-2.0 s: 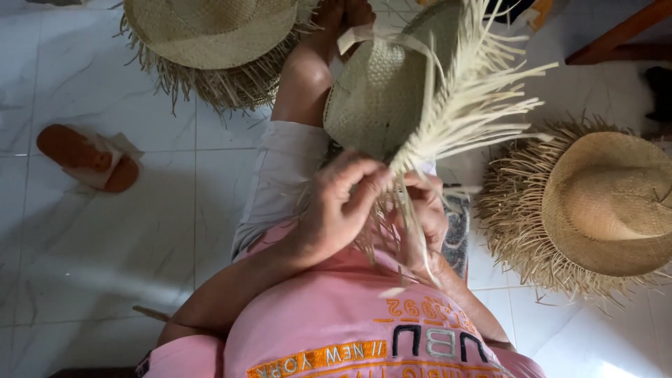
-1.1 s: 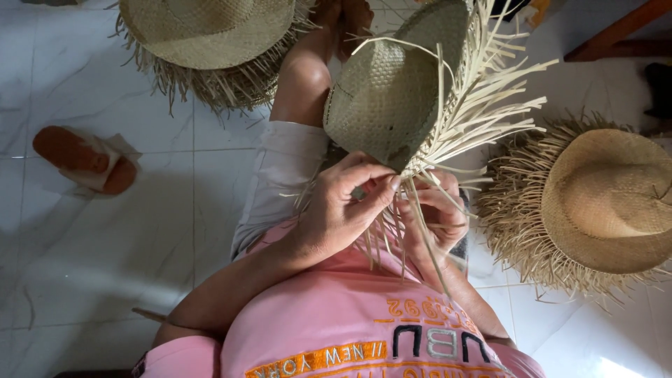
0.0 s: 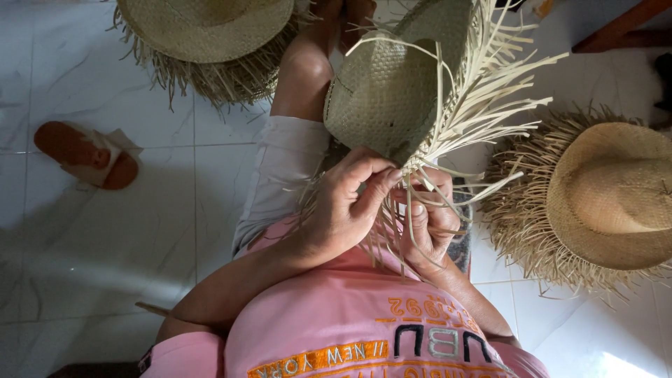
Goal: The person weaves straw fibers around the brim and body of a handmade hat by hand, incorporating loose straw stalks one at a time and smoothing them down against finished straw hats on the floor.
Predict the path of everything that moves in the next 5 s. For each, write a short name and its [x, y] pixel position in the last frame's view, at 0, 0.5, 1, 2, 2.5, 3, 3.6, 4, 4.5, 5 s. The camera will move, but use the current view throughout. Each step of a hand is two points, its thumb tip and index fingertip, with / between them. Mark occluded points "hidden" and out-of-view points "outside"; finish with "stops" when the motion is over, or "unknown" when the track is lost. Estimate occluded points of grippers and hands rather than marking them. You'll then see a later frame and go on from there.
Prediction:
left hand: [397, 172]/[398, 175] [399, 177]/[398, 167] [401, 186]/[402, 174] [407, 175]/[404, 173] [400, 183]/[408, 170] [394, 172]/[395, 173] stops
right hand: [416, 204]/[398, 197] [404, 202]/[417, 204] [405, 197]/[415, 188] [414, 198]/[411, 206] [393, 206]/[406, 197] [413, 201]/[403, 201] [414, 197]/[411, 208] [398, 206]/[408, 188] [405, 197]/[404, 189] [411, 196]/[399, 194]

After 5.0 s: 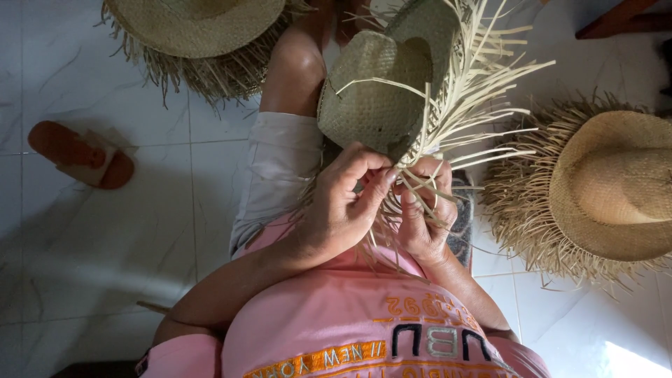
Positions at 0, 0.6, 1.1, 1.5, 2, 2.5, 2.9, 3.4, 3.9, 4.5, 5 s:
left hand: [392, 169]/[392, 171] [391, 169]/[394, 157] [392, 176]/[398, 156] [389, 175]/[401, 160] [400, 178]/[398, 167] [398, 177]/[396, 174] [407, 177]/[411, 170] [373, 165]/[375, 164] [371, 181]/[372, 172] [380, 188]/[381, 182] [380, 174]/[383, 170]
right hand: [408, 192]/[396, 190] [415, 204]/[410, 212] [399, 192]/[416, 179] [392, 186]/[403, 185] [393, 193]/[395, 206] [390, 191]/[387, 202] [389, 202]/[394, 193] [376, 198]/[383, 203] [516, 232]/[485, 205] [263, 263]/[250, 165] [457, 177]/[450, 145]

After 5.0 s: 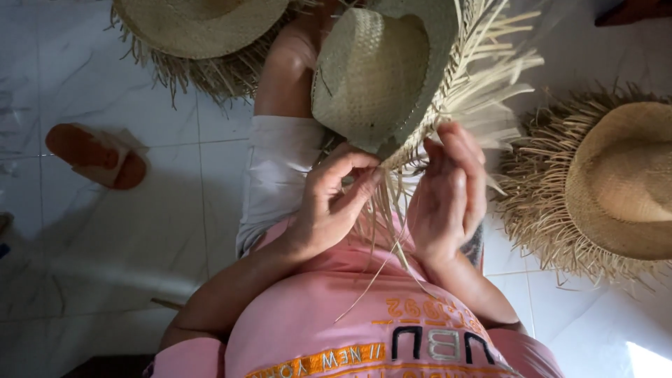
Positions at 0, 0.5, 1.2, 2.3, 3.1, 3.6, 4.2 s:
unfinished woven straw hat with pale fringe: [407, 78] [403, 78] [410, 68] [412, 70] [418, 73] stops
left hand: [380, 171]/[383, 168] [386, 172]/[385, 166] [381, 164]/[389, 155] [390, 172]/[394, 154] [395, 177]/[399, 156] [398, 180]/[404, 160] [400, 172]/[399, 159]
right hand: [459, 173]/[452, 141] [426, 191]/[427, 186] [452, 187]/[434, 175] [403, 185]/[420, 178] [419, 218]/[420, 212] [416, 191]/[414, 187] [411, 191]/[406, 185]

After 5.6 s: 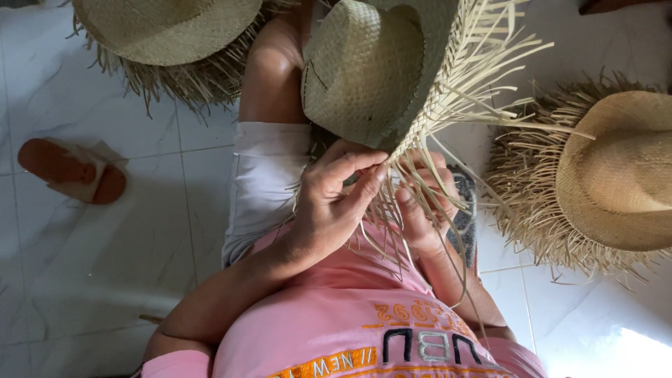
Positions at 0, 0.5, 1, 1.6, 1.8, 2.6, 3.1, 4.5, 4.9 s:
left hand: [382, 169]/[387, 152] [383, 173]/[390, 156] [381, 172]/[383, 161] [374, 165]/[375, 162] [371, 164]/[381, 165] [375, 173]/[379, 163] [359, 176]/[375, 163] [380, 175]/[380, 166] [379, 173]/[379, 170]
right hand: [400, 188]/[406, 183] [386, 199]/[405, 183] [401, 196]/[386, 184] [398, 194]/[382, 190] [408, 193]/[385, 193] [383, 193]/[387, 186] [393, 198]/[385, 187] [395, 188]/[388, 181] [396, 189]/[385, 193]

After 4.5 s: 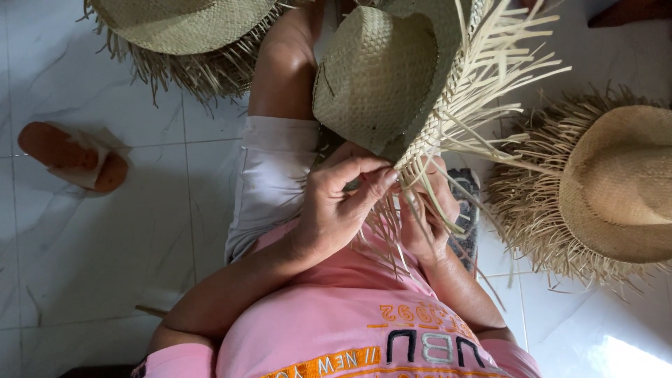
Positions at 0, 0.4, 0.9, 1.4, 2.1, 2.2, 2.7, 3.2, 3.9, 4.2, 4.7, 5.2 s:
left hand: [393, 174]/[393, 164] [393, 171]/[393, 168] [389, 165]/[391, 161] [392, 175]/[401, 162] [398, 171]/[400, 165] [396, 170]/[398, 168] [396, 173]/[399, 167] [396, 174]/[402, 153] [403, 170]/[404, 166] [399, 168]/[400, 167] [397, 167]/[399, 168] [403, 170]/[403, 158]
right hand: [407, 187]/[400, 180] [408, 188]/[396, 191] [395, 204]/[397, 206] [399, 196]/[406, 189] [411, 192]/[395, 185] [411, 192]/[397, 187] [415, 188]/[399, 201] [405, 192]/[413, 185] [413, 195]/[393, 188] [410, 197]/[390, 190] [410, 198]/[390, 191] [510, 190]/[489, 201]

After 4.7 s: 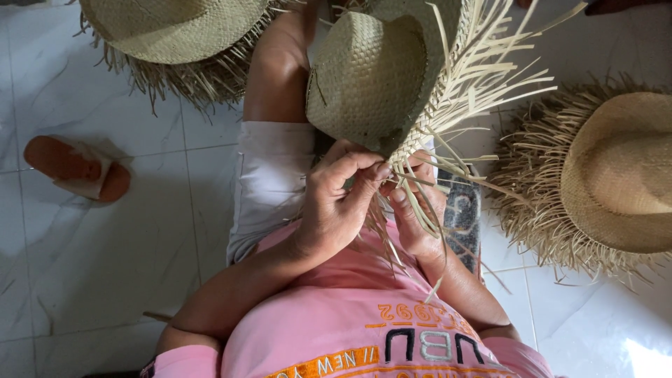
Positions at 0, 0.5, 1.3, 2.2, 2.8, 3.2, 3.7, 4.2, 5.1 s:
left hand: [385, 165]/[388, 165] [392, 167]/[391, 156] [395, 173]/[396, 154] [396, 172]/[396, 153] [395, 174]/[396, 155] [396, 174]/[395, 157] [394, 172]/[396, 152] [388, 168]/[389, 161] [389, 166]/[390, 164]
right hand: [401, 195]/[382, 189] [501, 183]/[481, 194] [415, 194]/[406, 182] [402, 179]/[418, 169] [405, 175]/[430, 167] [401, 178]/[415, 165] [397, 190]/[410, 169] [410, 197]/[387, 185] [399, 192]/[390, 198]

